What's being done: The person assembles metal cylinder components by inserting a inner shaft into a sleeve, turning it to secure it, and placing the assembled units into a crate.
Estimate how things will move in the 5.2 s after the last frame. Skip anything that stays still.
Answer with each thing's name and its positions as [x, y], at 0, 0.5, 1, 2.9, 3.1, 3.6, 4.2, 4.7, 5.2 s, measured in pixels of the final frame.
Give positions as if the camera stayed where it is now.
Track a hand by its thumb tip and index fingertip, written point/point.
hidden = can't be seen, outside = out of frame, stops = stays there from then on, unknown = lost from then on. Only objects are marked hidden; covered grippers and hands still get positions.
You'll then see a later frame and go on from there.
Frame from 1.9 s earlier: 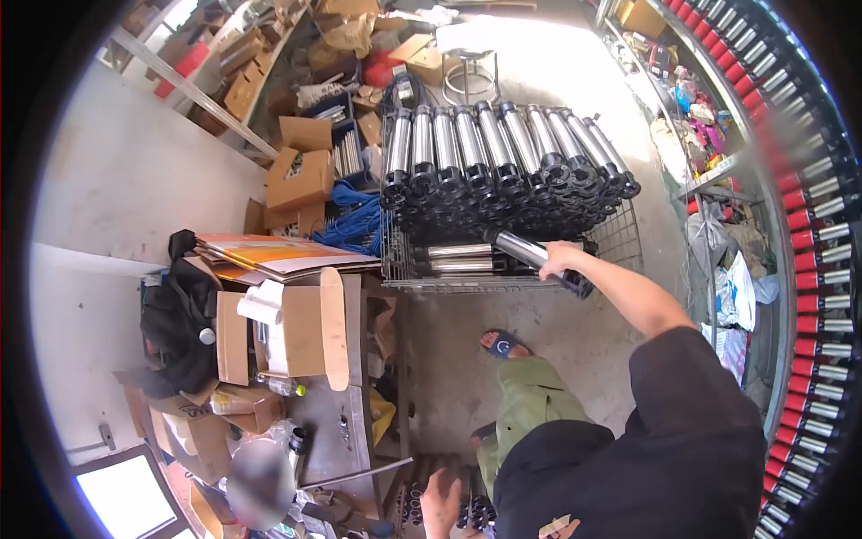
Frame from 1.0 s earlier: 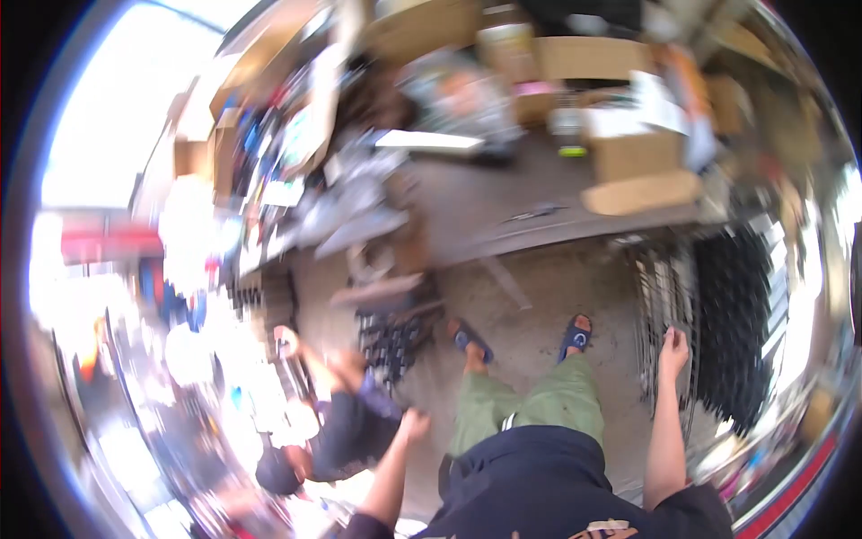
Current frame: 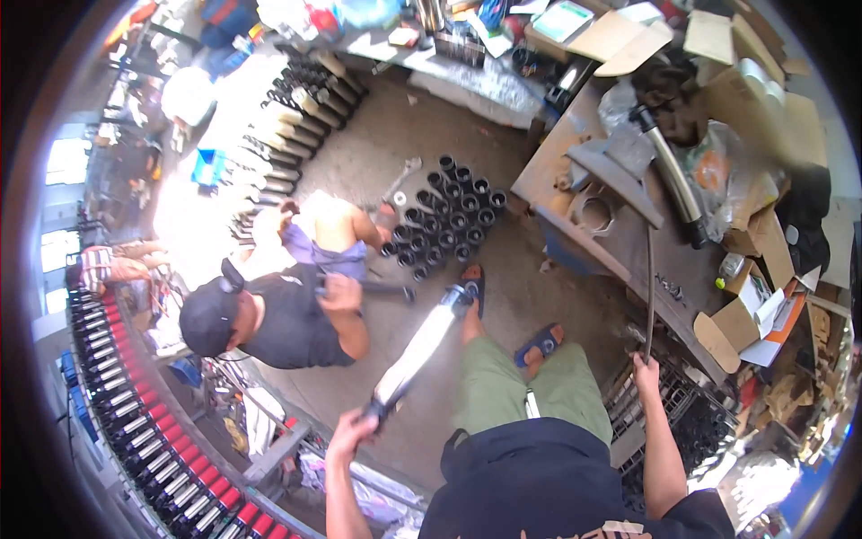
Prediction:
steel cylinder with black end caps: [419, 350] [618, 204] [648, 165] [656, 185] [664, 181] [665, 197] [647, 198] [643, 200] [639, 158]
long dark metal rod: [651, 296] [657, 345] [679, 372] [719, 314] [717, 328] [697, 348] [597, 86] [745, 166] [709, 252]
left hand: [379, 420]/[381, 416] [647, 194]/[622, 158] [703, 110]/[665, 79] [700, 192]/[654, 122] [711, 203]/[684, 131] [719, 204]/[691, 156] [736, 205]/[714, 152] [701, 184]/[664, 152] [657, 192]/[665, 137]
right hand: [636, 354]/[630, 358] [626, 396]/[621, 412] [618, 423]/[609, 434] [654, 391]/[646, 395] [658, 403]/[655, 407] [652, 439]/[651, 441] [450, 82]/[388, 82] [763, 334]/[768, 332] [489, 321]/[487, 361]

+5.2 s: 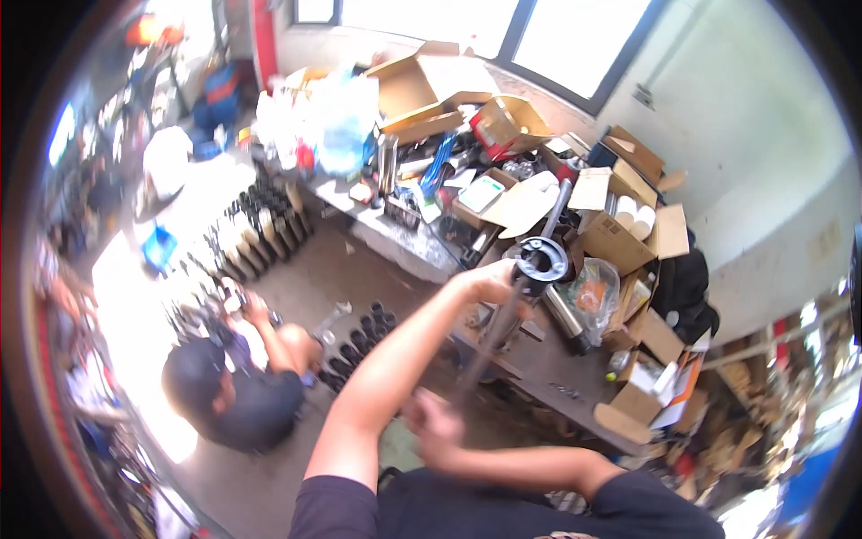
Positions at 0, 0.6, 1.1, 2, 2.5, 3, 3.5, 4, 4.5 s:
steel cylinder with black end caps: [512, 294] [504, 293] [499, 300] [495, 301] [510, 312] [580, 353] [588, 367] [552, 367] [571, 354]
long dark metal rod: [512, 303] [505, 244] [512, 246] [534, 286] [569, 318] [523, 390] [507, 398] [516, 383] [516, 401]
left hand: [523, 310]/[527, 279] [462, 314]/[439, 321] [428, 246]/[405, 245] [464, 202]/[455, 196] [512, 270]/[522, 288] [566, 388]/[577, 361] [541, 403]/[594, 402] [532, 453]/[549, 401] [539, 422]/[536, 356]
right hand: [433, 390]/[434, 415] [564, 191]/[562, 183] [598, 255]/[607, 254] [613, 346]/[616, 366] [629, 390]/[634, 393] [509, 447]/[505, 458] [505, 411]/[500, 422] [503, 441]/[498, 451] [503, 451]/[499, 457]

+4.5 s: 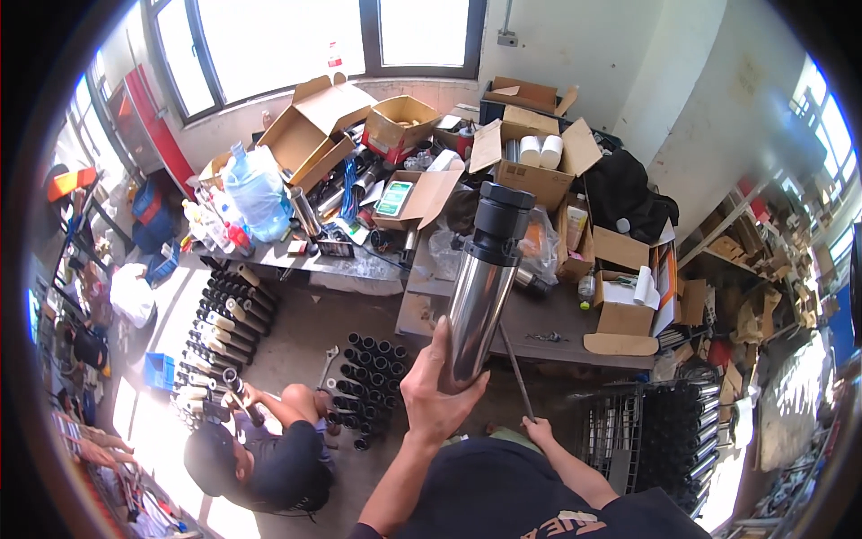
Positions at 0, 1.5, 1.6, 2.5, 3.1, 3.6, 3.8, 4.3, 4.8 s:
steel cylinder with black end caps: [478, 299] [450, 343] [449, 348] [430, 281] [421, 282] [427, 280] [416, 286] [466, 312] [476, 280]
long dark metal rod: [515, 367] [524, 361] [528, 355] [532, 265] [510, 243] [514, 242] [517, 248] [549, 301] [505, 321]
left hand: [481, 376]/[437, 314] [430, 329]/[468, 336] [430, 332]/[468, 340] [417, 243]/[434, 258] [403, 266]/[431, 291] [413, 273]/[433, 291] [405, 269]/[421, 274] [463, 315]/[485, 296] [483, 319]/[496, 283]
right hand: [522, 418]/[521, 425] [539, 429]/[545, 447] [543, 430]/[549, 448] [604, 306]/[616, 315] [588, 236]/[597, 249] [597, 237]/[599, 248] [591, 241]/[597, 254] [575, 352]/[577, 369] [515, 371]/[512, 376]

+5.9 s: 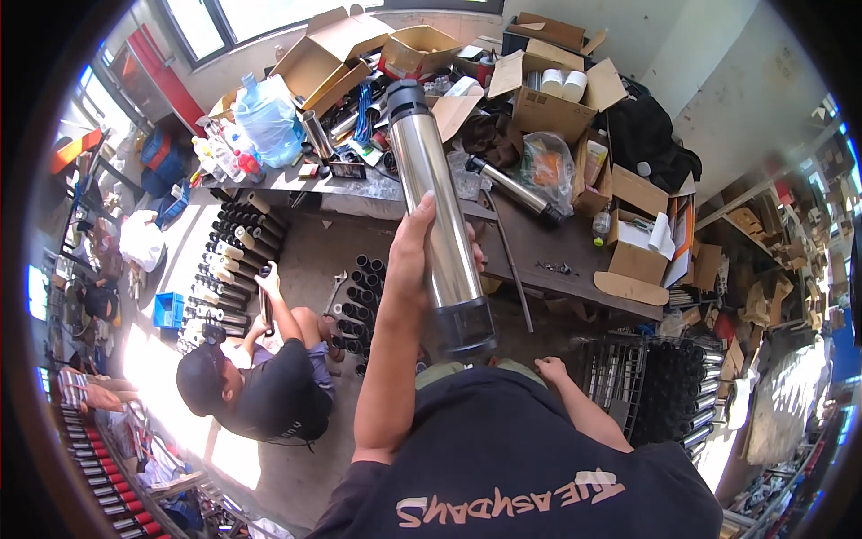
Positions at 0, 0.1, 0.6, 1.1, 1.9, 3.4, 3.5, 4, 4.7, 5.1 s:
steel cylinder with black end caps: [435, 216] [426, 218] [429, 215] [409, 213] [408, 220] [669, 325] [675, 361] [632, 438] [637, 418] hidden
left hand: [419, 196]/[457, 212] [412, 200]/[451, 215] [406, 224]/[457, 194] [372, 216]/[431, 189] [371, 212]/[431, 210] [623, 360]/[645, 311] [665, 374]/[675, 348] [680, 381]/[680, 374] [440, 363]/[435, 363] [393, 397]/[388, 401]
right hand: [535, 360]/[538, 365] [527, 357]/[531, 362] [528, 361]/[532, 366] [532, 359]/[536, 363] [533, 357]/[537, 360] [706, 320]/[696, 306] [679, 355]/[666, 346] [645, 435]/[639, 430] [644, 396]/[644, 397] [581, 371]/[585, 370]

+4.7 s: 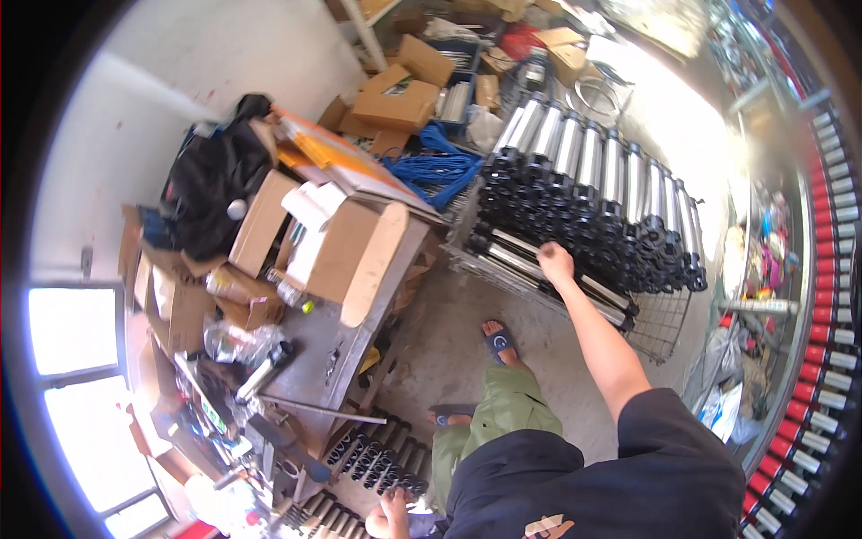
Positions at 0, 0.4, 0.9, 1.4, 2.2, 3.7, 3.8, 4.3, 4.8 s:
steel cylinder with black end caps: hidden hidden [426, 481] outside [247, 491] [257, 501] [260, 496] [260, 503] [257, 494]
long dark metal rod: [323, 411] [323, 411] [331, 407] [340, 402] [336, 442] outside outside [201, 382] [224, 464]
left hand: [402, 487]/[403, 486] [439, 495]/[444, 496] [432, 476]/[431, 481] outside [211, 484]/[214, 483] [241, 491]/[229, 494] [241, 488]/[229, 492] [243, 500]/[248, 502] [270, 537]/[264, 535]
right hand: [539, 255]/[542, 251] [460, 356]/[463, 344] [379, 376]/[381, 370] [412, 380]/[425, 382] [429, 426]/[445, 420] outside outside [179, 438]/[182, 430] [176, 397]/[173, 397]

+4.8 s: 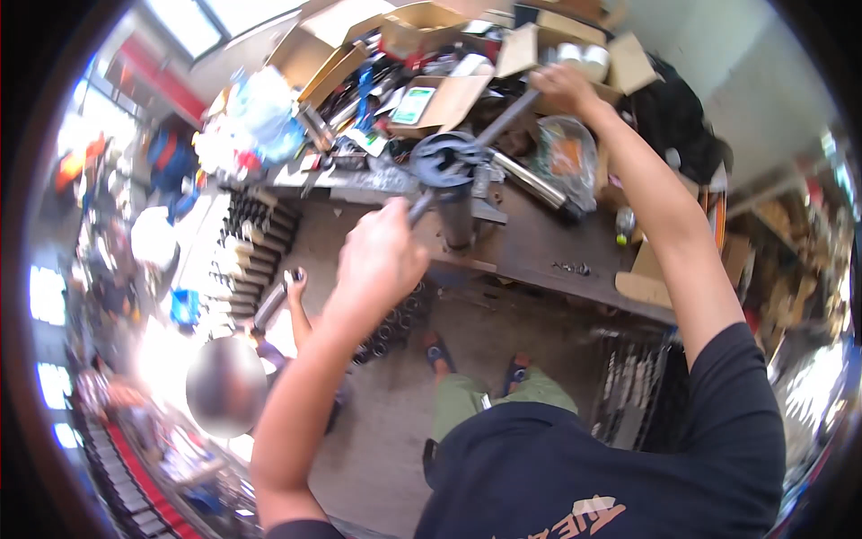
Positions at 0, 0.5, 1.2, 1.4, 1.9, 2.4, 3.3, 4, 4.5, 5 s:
steel cylinder with black end caps: [453, 202] [449, 198] [431, 179] [437, 192] [437, 195] [427, 199] [454, 198] [434, 218] [481, 224] [451, 222]
long dark metal rod: [474, 146] [478, 162] [396, 179] [408, 193] [429, 129] [472, 140] [518, 173] [539, 286] [534, 272] [527, 249]
left hand: [408, 237]/[398, 222] [331, 142]/[319, 151] [482, 79]/[480, 49] [407, 148]/[390, 126] [377, 208]/[362, 216] [355, 145]/[334, 144] [411, 148]/[411, 166] [403, 245]/[465, 222] [428, 271]/[517, 269] [394, 251]/[472, 235]
right hand: [542, 83]/[540, 79] [573, 197]/[607, 189] [317, 309]/[318, 329] [326, 291]/[330, 293] [502, 56]/[492, 54] [600, 159]/[613, 151] [623, 240]/[633, 241] [546, 356]/[549, 369] [531, 318]/[531, 328] [532, 319]/[535, 320]

